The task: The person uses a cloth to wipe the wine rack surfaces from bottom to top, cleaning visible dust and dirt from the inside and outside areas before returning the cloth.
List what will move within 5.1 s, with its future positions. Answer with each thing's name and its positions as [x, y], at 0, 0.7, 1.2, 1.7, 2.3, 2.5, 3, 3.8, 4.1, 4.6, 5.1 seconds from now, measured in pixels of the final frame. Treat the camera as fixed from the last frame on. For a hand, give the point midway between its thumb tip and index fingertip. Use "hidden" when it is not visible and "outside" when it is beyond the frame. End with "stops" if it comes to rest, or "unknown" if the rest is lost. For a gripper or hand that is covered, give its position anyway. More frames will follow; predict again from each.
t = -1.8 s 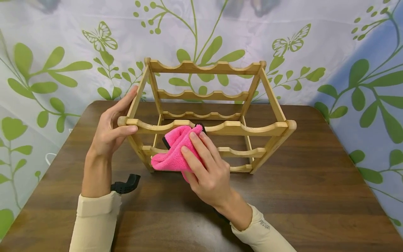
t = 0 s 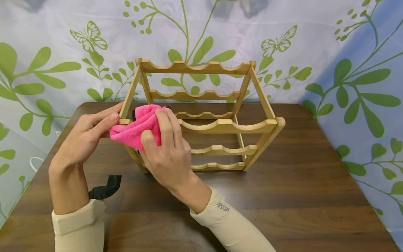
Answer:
pink cleaning cloth: [139, 127] [162, 130] [190, 133] [196, 133] [216, 132] [221, 133] [229, 134] [207, 158] [161, 153] [144, 148] [144, 148]
right hand: [146, 134] [171, 139] [197, 139] [205, 137] [223, 130] [230, 129] [241, 132] [217, 171] [166, 161] [141, 150] [145, 146]

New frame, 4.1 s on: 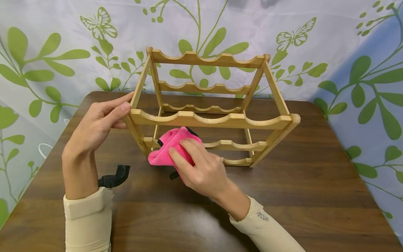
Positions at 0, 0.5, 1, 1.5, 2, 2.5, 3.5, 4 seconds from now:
pink cleaning cloth: [171, 146] [153, 141] [153, 141] [162, 142] [162, 142] [165, 144] [181, 142] [190, 145]
right hand: [176, 154] [150, 142] [154, 139] [164, 140] [167, 143] [169, 144] [187, 143] [195, 144]

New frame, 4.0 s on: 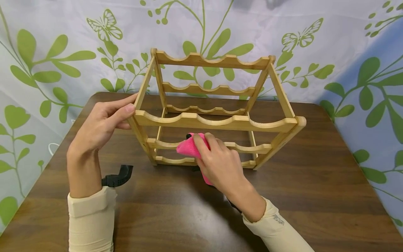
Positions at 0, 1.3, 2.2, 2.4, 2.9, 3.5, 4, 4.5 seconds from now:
pink cleaning cloth: [193, 146] [213, 145] [227, 149] [230, 149] [235, 150] [211, 151] [169, 152] [166, 149]
right hand: [198, 146] [221, 148] [235, 148] [241, 150] [250, 150] [218, 151] [181, 158] [177, 154]

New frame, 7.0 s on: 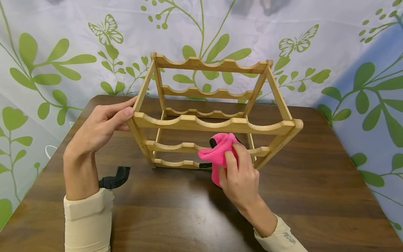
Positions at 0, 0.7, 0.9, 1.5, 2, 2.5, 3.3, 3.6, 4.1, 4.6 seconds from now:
pink cleaning cloth: [219, 151] [231, 155] [236, 156] [238, 158] [162, 141] [143, 125] [156, 125] [165, 127] [181, 127] [196, 129]
right hand: [227, 156] [239, 158] [243, 159] [245, 163] [171, 150] [154, 131] [167, 132] [174, 133] [191, 134] [206, 135]

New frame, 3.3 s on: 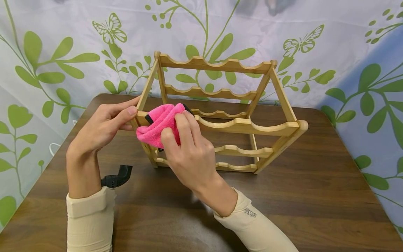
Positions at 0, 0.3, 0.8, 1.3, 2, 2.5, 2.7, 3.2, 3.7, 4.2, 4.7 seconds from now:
pink cleaning cloth: [160, 125] [168, 127] [185, 127] [199, 129] [214, 130] [219, 132] [222, 132] [240, 134] [251, 137] [260, 138] [275, 140]
right hand: [170, 132] [178, 133] [195, 134] [209, 136] [223, 134] [228, 135] [232, 136] [250, 137] [260, 139] [268, 140] [286, 144]

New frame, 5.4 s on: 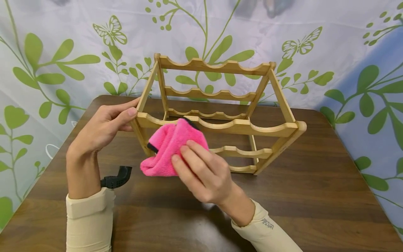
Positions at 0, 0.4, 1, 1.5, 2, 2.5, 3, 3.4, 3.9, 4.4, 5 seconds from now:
pink cleaning cloth: [173, 148] [164, 140] [180, 141] [201, 141] [221, 142] [240, 144] [260, 146] [267, 148] [195, 164] [162, 151] [164, 149]
right hand: [178, 159] [166, 149] [183, 145] [204, 147] [226, 148] [244, 148] [265, 148] [272, 156] [200, 177] [169, 160] [168, 161]

